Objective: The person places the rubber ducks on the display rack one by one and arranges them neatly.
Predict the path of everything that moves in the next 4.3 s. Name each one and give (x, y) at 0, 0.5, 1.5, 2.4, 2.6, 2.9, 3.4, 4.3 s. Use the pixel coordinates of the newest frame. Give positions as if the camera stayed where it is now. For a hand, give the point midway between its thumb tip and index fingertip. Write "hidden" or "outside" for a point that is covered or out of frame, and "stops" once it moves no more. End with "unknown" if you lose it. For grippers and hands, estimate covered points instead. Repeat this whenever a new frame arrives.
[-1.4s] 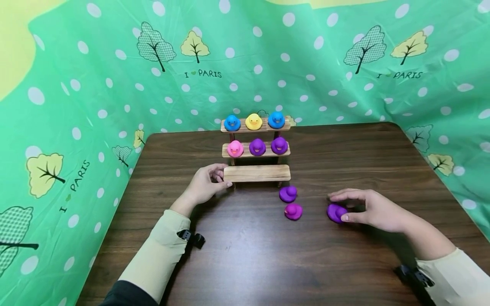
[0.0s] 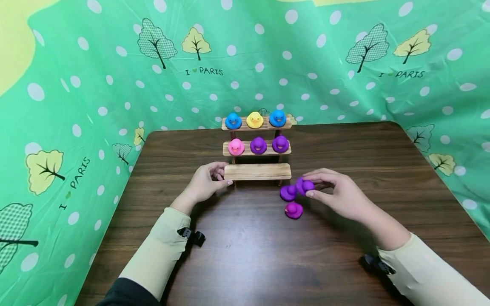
purple rubber duck: (304, 186) (267, 175) (239, 172) stops
purple rubber duck: (288, 193) (288, 193) (288, 193) (288, 193) (288, 193) (288, 193) (288, 193) (304, 195)
right hand: (313, 187) (275, 177) (243, 172) (251, 171) (271, 168) (296, 175) (300, 189) (310, 195)

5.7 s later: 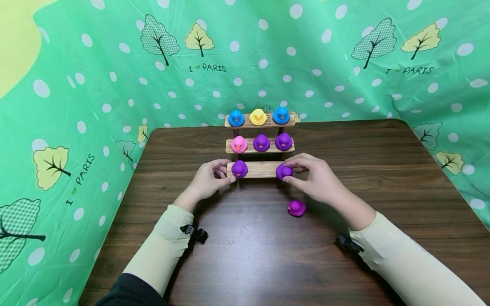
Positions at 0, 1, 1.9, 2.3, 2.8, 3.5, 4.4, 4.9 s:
purple rubber duck: (284, 173) (263, 168) stops
right hand: (292, 173) (269, 167) (268, 168) (269, 168) (286, 174) (302, 211) (303, 208) (305, 202)

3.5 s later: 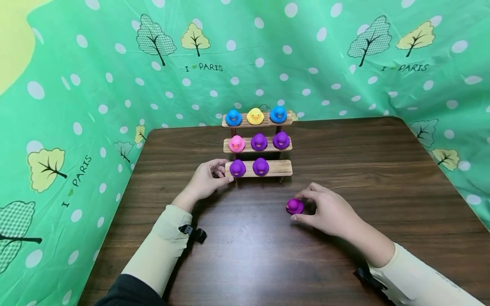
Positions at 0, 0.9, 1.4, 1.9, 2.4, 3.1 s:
magenta rubber duck: (295, 207) (297, 204) (297, 200) (294, 180) (288, 172) (282, 168)
right hand: (301, 210) (301, 207) (303, 201) (301, 182) (295, 172) (291, 168)

